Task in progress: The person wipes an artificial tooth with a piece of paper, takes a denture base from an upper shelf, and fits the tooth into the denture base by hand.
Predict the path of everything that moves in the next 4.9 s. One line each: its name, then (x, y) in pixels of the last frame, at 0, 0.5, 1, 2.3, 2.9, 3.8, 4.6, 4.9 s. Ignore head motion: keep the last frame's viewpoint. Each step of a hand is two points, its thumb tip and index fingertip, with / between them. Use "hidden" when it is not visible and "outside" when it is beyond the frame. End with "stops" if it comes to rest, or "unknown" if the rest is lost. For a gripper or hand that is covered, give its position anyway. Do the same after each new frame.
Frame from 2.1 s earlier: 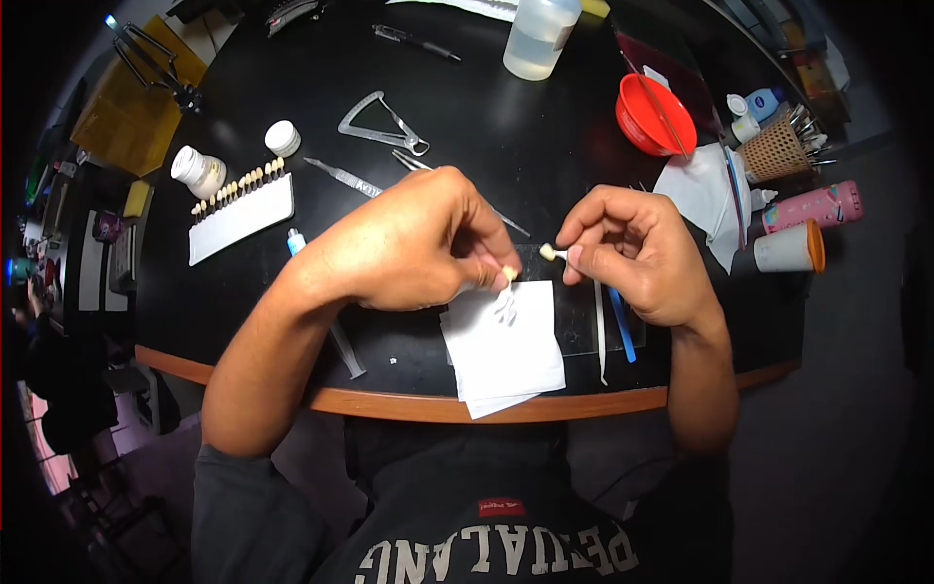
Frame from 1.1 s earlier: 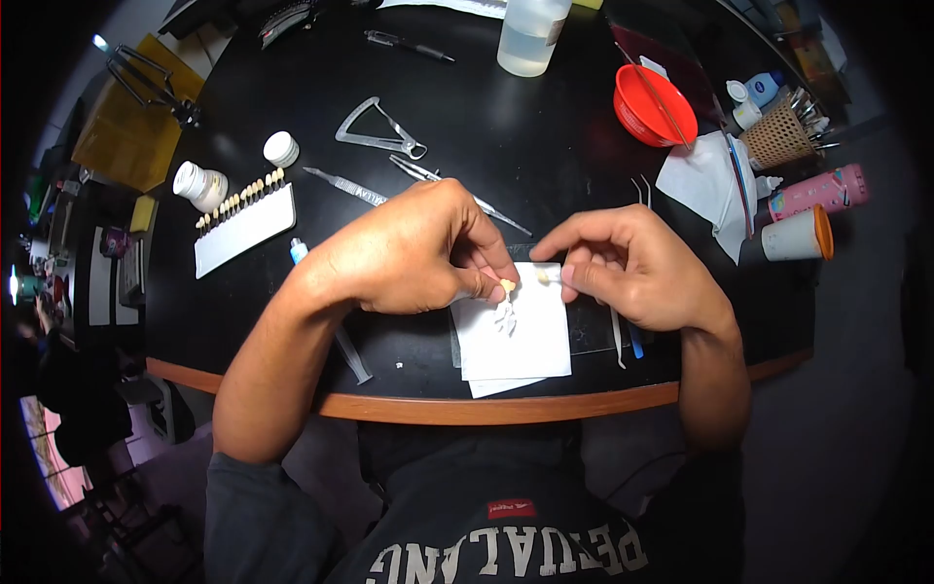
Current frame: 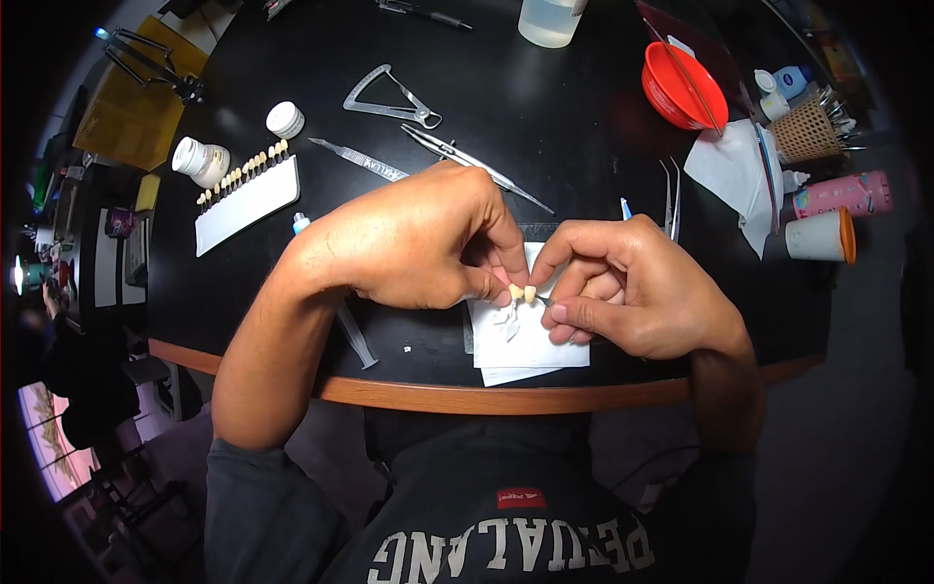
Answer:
small ivory artificial tooth crown: (515, 292) (514, 287) (517, 284) (536, 246) (551, 235) (557, 237) stops
tooth shade sample on a metal stem: (531, 293) (533, 290) (532, 283) (555, 216) stops
small twisted piece of white tissue: (508, 321) (507, 317) (511, 315) (548, 268) (558, 264) (565, 255) (583, 244) (595, 231)
left hand: (497, 300)/(519, 284) (499, 297)/(515, 277) (498, 294)/(518, 275) (525, 259)/(530, 240) (545, 248)/(541, 225) (554, 247)/(544, 229) (556, 242)/(571, 222) (554, 245)/(569, 222)
right hand: (557, 307)/(553, 296) (557, 305)/(547, 289) (558, 297)/(546, 282) (577, 243)/(574, 232) (560, 251)/(555, 236) (566, 250)/(559, 238) (590, 252)/(588, 240) (595, 237)/(594, 223)

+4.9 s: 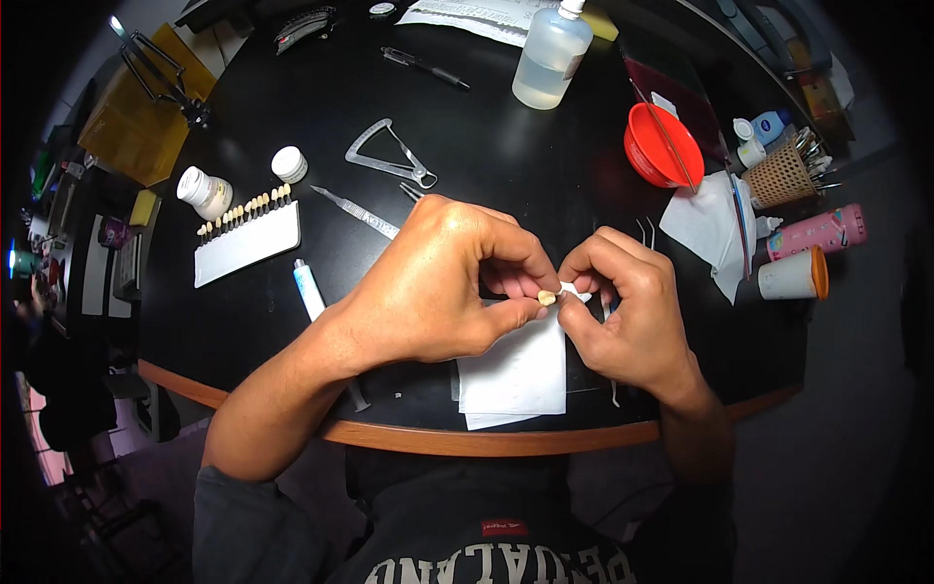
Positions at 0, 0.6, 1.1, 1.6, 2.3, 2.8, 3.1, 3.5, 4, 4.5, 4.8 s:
small ivory artificial tooth crown: (546, 298) (544, 295) (545, 295) (548, 290) (547, 289) (549, 287) (544, 278) (520, 249) (525, 257) (540, 267) (544, 268)
small twisted piece of white tissue: (574, 292) (575, 289) (576, 290) (575, 290) (575, 289) (576, 285) (569, 278) (571, 243) stops
left hand: (536, 306)/(550, 287) (529, 302)/(546, 284) (533, 304)/(547, 285) (536, 302)/(550, 280) (537, 303)/(546, 282) (541, 299)/(549, 276) (534, 288)/(543, 268) (512, 259)/(520, 242) (517, 264)/(527, 248) (528, 274)/(544, 254) (530, 273)/(552, 256)
right hand: (573, 298)/(573, 285) (575, 294)/(576, 282) (574, 295)/(573, 284) (572, 296)/(573, 283) (573, 295)/(573, 282) (574, 292)/(575, 280) (574, 283)/(572, 270) (587, 254)/(581, 240) (580, 254)/(578, 238) (551, 280)/(562, 271) (554, 279)/(566, 271)

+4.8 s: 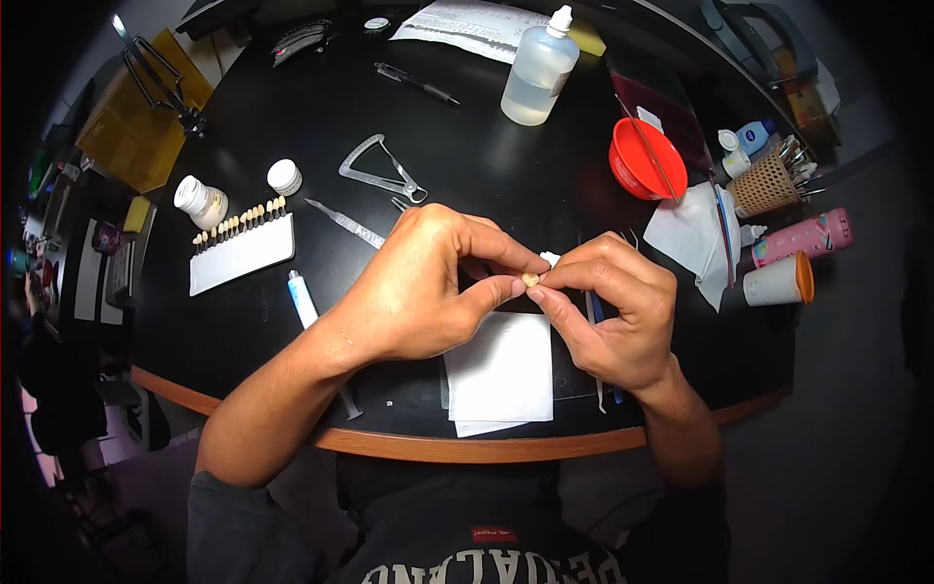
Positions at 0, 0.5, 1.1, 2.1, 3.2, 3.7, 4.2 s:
small ivory artificial tooth crown: (530, 279) (531, 280) (531, 282) (535, 278) (541, 266) stops
left hand: (516, 285)/(537, 268) (519, 282)/(538, 269) (517, 283)/(542, 271) (529, 283)/(540, 253) (537, 277)/(544, 250) stops
right hand: (539, 290)/(550, 282) (539, 290)/(548, 284) (539, 293)/(548, 284) (541, 290)/(549, 274) (546, 270)/(548, 266) stops

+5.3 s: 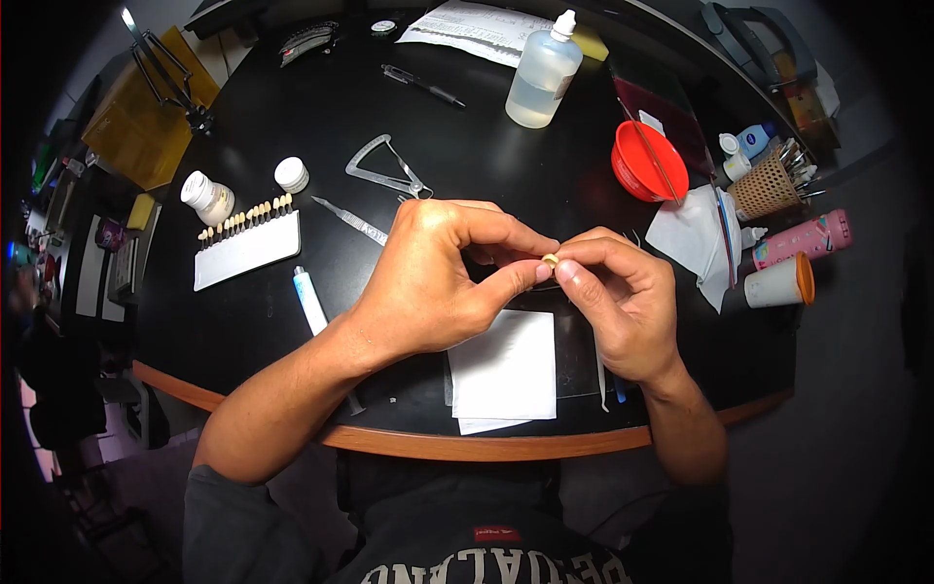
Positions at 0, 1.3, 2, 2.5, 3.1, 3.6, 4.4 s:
small ivory artificial tooth crown: (550, 260) (496, 210) hidden hidden hidden hidden hidden
small twisted piece of white tissue: hidden (551, 258) (551, 259) (542, 266) (541, 270) (547, 277) (547, 277)
left hand: (544, 270)/(550, 246) (484, 215)/(500, 179) (502, 249)/(522, 236) (495, 242)/(508, 232) (495, 247)/(504, 240) (500, 273)/(506, 266) (551, 234)/(551, 153)
right hand: (561, 269)/(548, 265) (568, 274)/(564, 263) (563, 279)/(561, 270) (549, 287)/(546, 280) (545, 292)/(541, 286) (573, 213)/(568, 200) outside

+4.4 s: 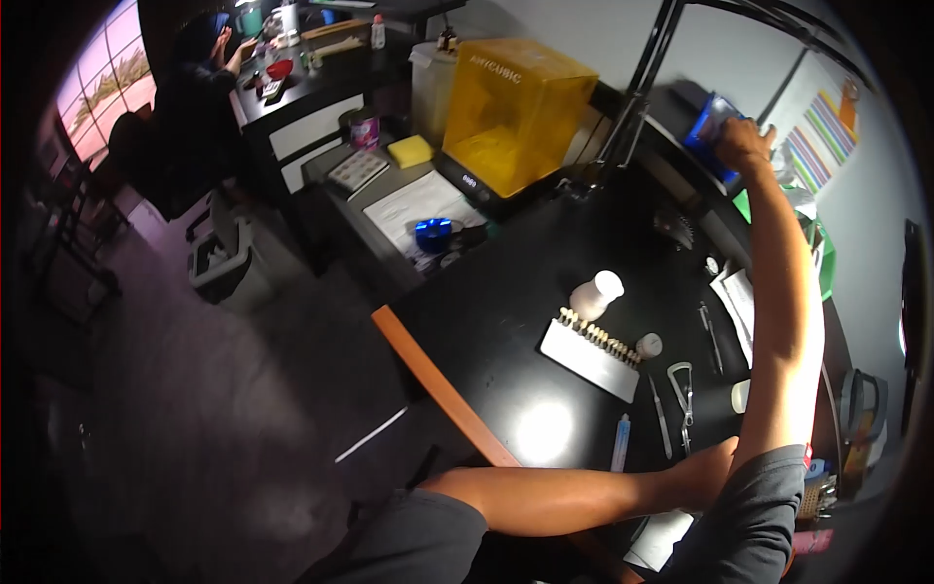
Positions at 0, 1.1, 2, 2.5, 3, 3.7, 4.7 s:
pale pink denture base: hidden (773, 452) (728, 493) (731, 496) (732, 495) stops
left hand: (750, 490)/(760, 453) (727, 464)/(736, 460) (730, 480)/(733, 471) (727, 489)/(732, 481) (725, 489)/(734, 485) (723, 487)/(732, 483) (731, 496)/(736, 476)
right hand: (721, 132)/(727, 133) (775, 451)/(782, 438) (727, 492)/(735, 473) (721, 493)/(732, 480) (722, 493)/(732, 479) (726, 495)/(733, 479) (723, 496)/(740, 489)

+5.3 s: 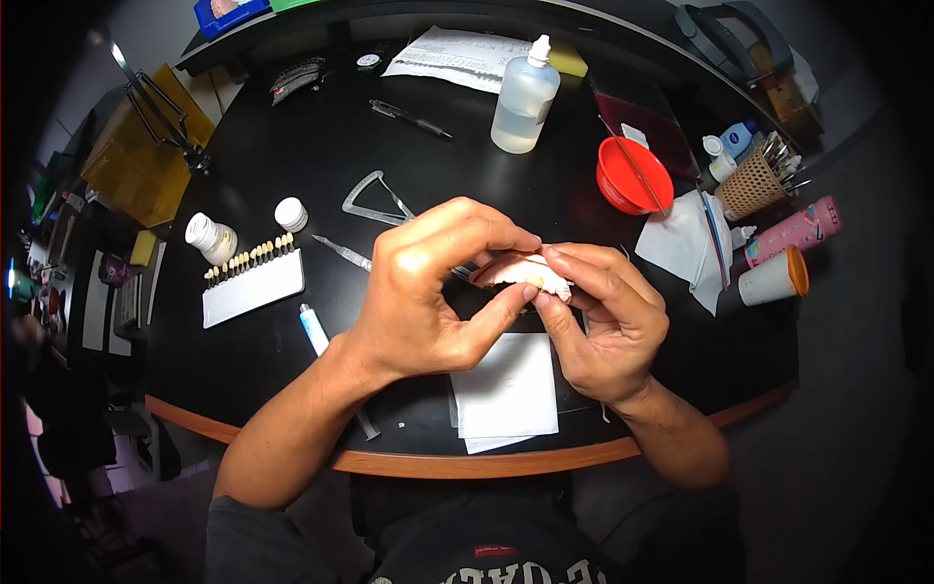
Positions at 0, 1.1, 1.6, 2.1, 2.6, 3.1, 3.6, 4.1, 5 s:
pale pink denture base: (525, 273) (541, 279) (534, 277) (537, 282) (535, 280) (542, 284) (532, 279) (538, 278) (541, 285)
left hand: (521, 285)/(527, 246) (542, 298)/(524, 257) (548, 310)/(533, 240) (548, 318)/(533, 245) (548, 312)/(527, 239) (550, 311)/(530, 256) (548, 311)/(527, 256) (551, 313)/(534, 263) (552, 330)/(525, 288)
right hand: (539, 295)/(547, 251) (556, 268)/(562, 248) (556, 287)/(549, 265) (555, 285)/(557, 279) (557, 298)/(550, 279) (568, 311)/(549, 272) (561, 295)/(556, 271) (568, 287)/(555, 261) (570, 290)/(560, 237)

